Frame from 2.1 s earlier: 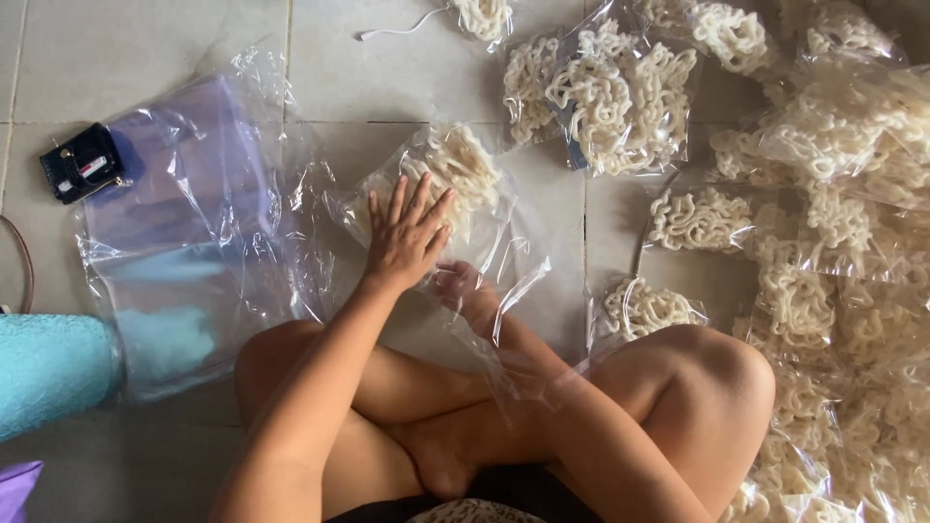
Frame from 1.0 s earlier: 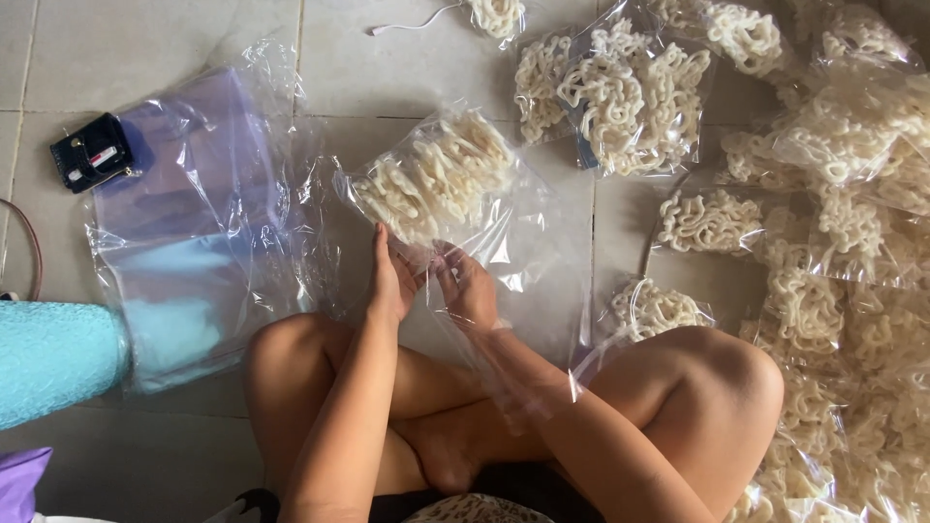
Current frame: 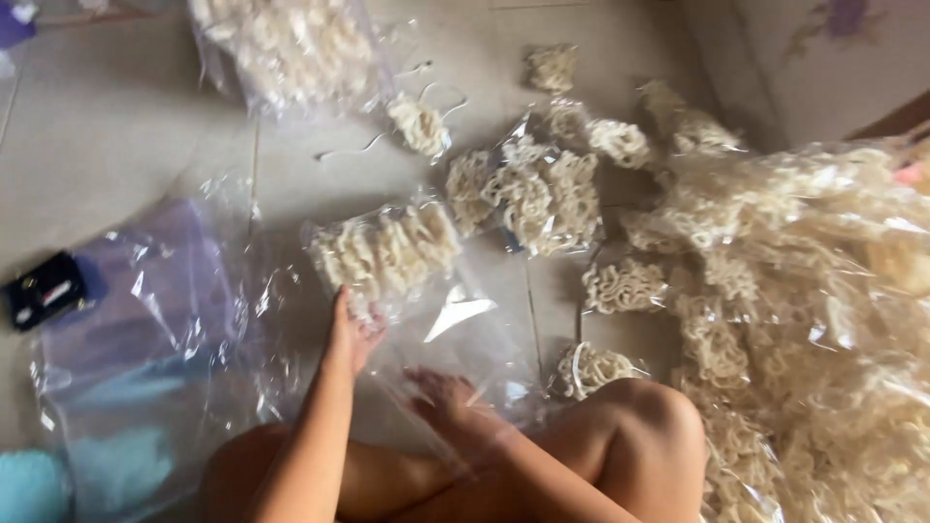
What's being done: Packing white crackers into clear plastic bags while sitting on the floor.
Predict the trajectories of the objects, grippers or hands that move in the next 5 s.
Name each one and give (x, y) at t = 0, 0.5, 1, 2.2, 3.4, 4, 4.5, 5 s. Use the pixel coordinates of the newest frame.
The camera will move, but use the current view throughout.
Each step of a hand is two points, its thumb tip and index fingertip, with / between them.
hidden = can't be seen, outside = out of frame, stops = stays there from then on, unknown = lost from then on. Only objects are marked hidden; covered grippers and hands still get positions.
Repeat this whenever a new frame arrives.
small packet of white crackers: hidden hidden hidden outside hidden (354, 436) (389, 417) (475, 463)
left hand: (344, 295)/(361, 292) (332, 375)/(316, 354) (355, 439)/(348, 426) (363, 425)/(353, 412) unknown
right hand: (414, 407)/(414, 372) (744, 456)/(761, 429) (743, 442)/(794, 435) (928, 395)/(880, 375) (686, 381)/(681, 365) (567, 303)/(568, 290) (557, 313)/(539, 291) outside/(498, 431)

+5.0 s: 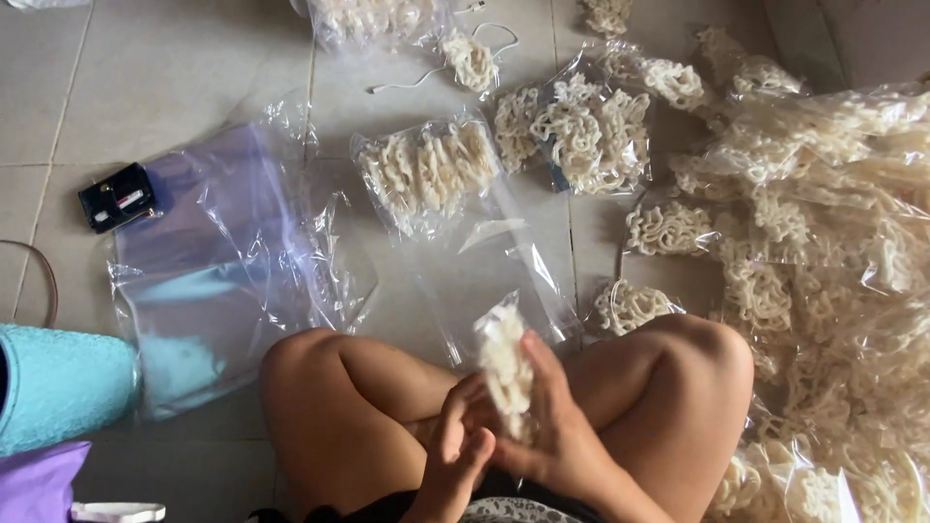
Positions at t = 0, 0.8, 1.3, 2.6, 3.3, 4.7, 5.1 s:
large clear plastic bag of cracker packets: (453, 225) (453, 225) (453, 225) (453, 225) (453, 225) (451, 200) (452, 203)
small packet of white crackers: (504, 366) (539, 409) (516, 329) (503, 319) (461, 295) (444, 359) (469, 317)
left hand: (485, 432)/(482, 380) (479, 353)/(461, 306) (463, 333)/(448, 293) (434, 339)/(417, 291) (432, 318)/(431, 288) (448, 264)/(432, 261) (462, 275)/(453, 265)
right hand: (496, 457)/(528, 338) (583, 461)/(532, 391) (529, 386)/(524, 322) (512, 360)/(512, 315) (461, 332)/(472, 302) (459, 409)/(446, 356) (466, 343)/(480, 315)

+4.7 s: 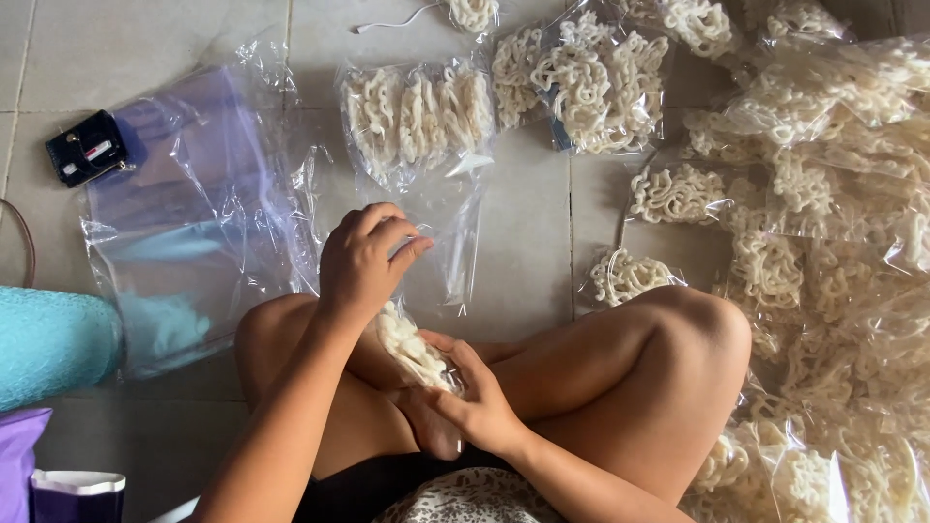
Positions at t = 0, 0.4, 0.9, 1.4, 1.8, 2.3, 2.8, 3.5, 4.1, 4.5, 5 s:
large clear plastic bag of cracker packets: (421, 171) (425, 175) (435, 176) (431, 179) (432, 175) (451, 206) (449, 202) (441, 180) stops
small packet of white crackers: (414, 349) (452, 298) (510, 234) (487, 200) (478, 198) (476, 201) (472, 196) (464, 172) (452, 172) stops
left hand: (429, 241)/(410, 237) (444, 253)/(435, 242) (431, 305)/(446, 255) (459, 317)/(488, 289) (494, 312)/(494, 306) (408, 226)/(384, 223) (438, 231)/(421, 234) (450, 199)/(458, 174) (444, 192)/(450, 155) (434, 324)/(432, 286) (461, 407)/(461, 376)
right hand: (433, 397)/(424, 339) (449, 325)/(469, 293) (496, 254)/(521, 244) (475, 212)/(498, 213) (461, 215)/(478, 221) (451, 207)/(469, 222) (457, 208)/(472, 214) (431, 227)/(450, 190) (501, 356)/(496, 322) (730, 274)/(745, 243) (707, 295)/(759, 256)

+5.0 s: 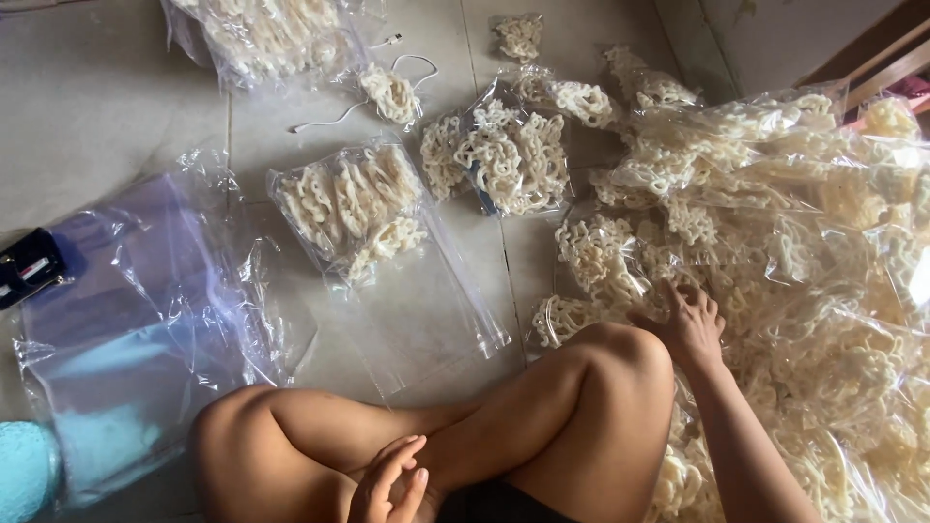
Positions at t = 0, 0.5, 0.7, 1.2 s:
small packet of white crackers: (616, 273) (621, 276) (622, 273) (471, 351)
left hand: (425, 478)/(420, 445) (455, 469)/(456, 443) (461, 478)/(462, 450) (443, 450)/(439, 396)
right hand: (629, 320)/(662, 279) (620, 318)/(652, 279) (633, 310)/(659, 278) (498, 411)/(533, 357)

